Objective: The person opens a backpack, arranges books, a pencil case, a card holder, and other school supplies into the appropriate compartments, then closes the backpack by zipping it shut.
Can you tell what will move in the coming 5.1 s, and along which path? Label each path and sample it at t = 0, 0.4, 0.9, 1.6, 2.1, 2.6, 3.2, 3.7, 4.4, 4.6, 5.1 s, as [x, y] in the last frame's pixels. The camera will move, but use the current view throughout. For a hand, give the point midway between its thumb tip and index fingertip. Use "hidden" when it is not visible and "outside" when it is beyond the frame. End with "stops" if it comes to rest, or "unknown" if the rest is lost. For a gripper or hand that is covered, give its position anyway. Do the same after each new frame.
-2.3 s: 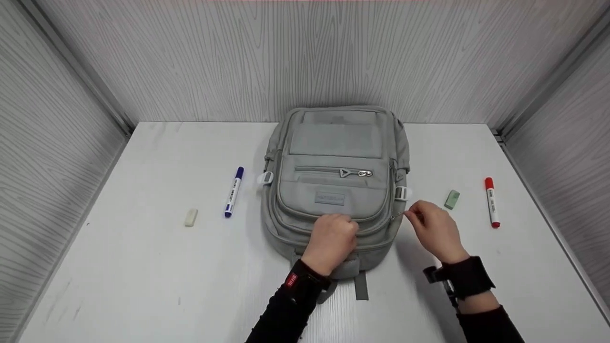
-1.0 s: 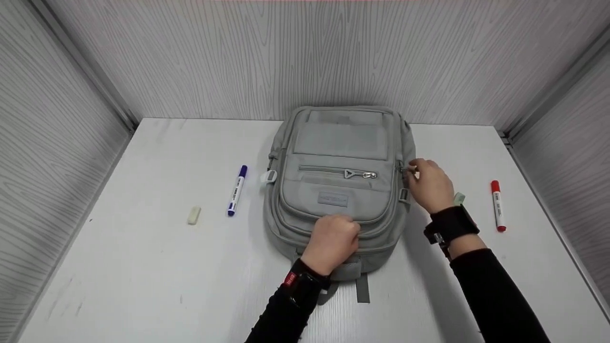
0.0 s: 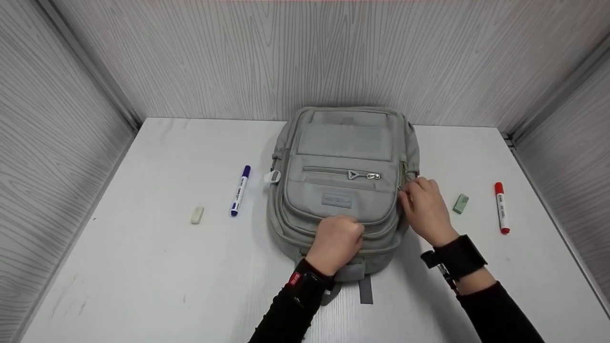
left hand: [348, 232] [353, 231] [353, 231] [365, 229] [337, 227] [277, 208] [306, 216] [331, 230] [308, 205] [294, 193] [285, 174]
right hand: [398, 189] [387, 222] [370, 236] [380, 221] [373, 217] [378, 216] [400, 208] [339, 217] [342, 223] [343, 225] [348, 226]

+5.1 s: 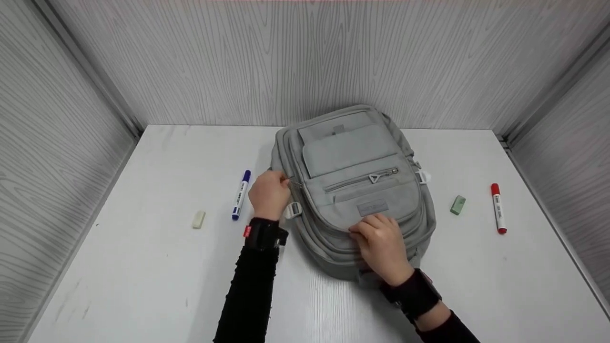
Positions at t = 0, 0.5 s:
left hand: [284, 177] [242, 196]
right hand: [347, 227] [391, 212]

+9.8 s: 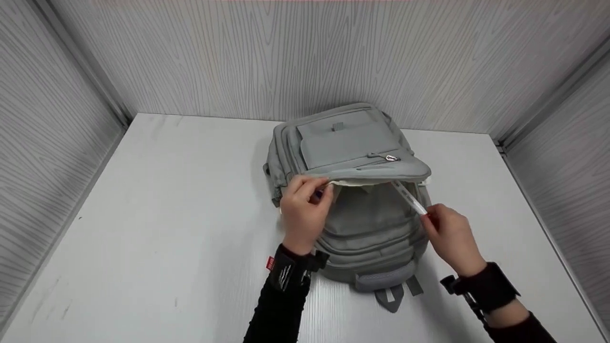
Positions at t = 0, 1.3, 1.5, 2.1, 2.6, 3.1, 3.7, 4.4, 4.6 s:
left hand: [325, 177] [329, 197] [328, 210] [290, 184] [292, 188] [302, 211] [341, 243] [362, 224] [351, 213]
right hand: [420, 210] [403, 188] [389, 203] [383, 218] [384, 219] [382, 218] [382, 217] [388, 223] [370, 236]

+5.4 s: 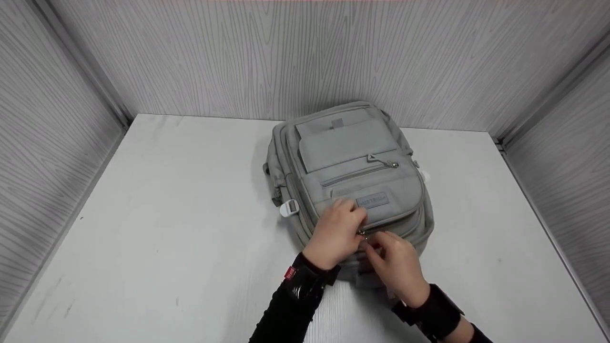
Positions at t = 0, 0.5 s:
right hand: [363, 242] [378, 238]

